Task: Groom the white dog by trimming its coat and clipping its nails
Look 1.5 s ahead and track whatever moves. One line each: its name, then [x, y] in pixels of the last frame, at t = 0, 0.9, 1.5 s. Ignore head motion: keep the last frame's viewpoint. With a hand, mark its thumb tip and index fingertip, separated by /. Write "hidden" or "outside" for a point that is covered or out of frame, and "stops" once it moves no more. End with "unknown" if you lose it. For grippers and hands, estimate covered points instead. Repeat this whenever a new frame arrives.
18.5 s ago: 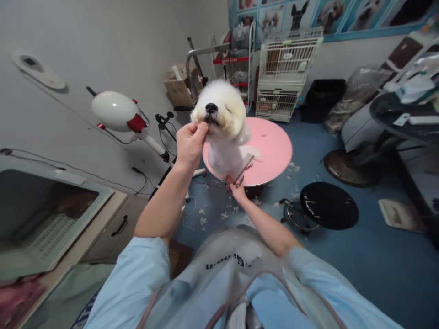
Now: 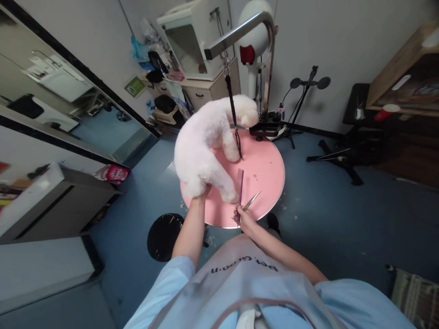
purple grooming comb: [241, 188] [244, 207] [255, 183]
silver grooming scissors: [248, 206] [254, 215] [263, 188]
left hand: [194, 173]/[203, 169] [192, 174]/[201, 169] [185, 175]/[196, 169]
right hand: [234, 206]/[236, 211] [247, 217]/[249, 222] [265, 194]/[265, 195]

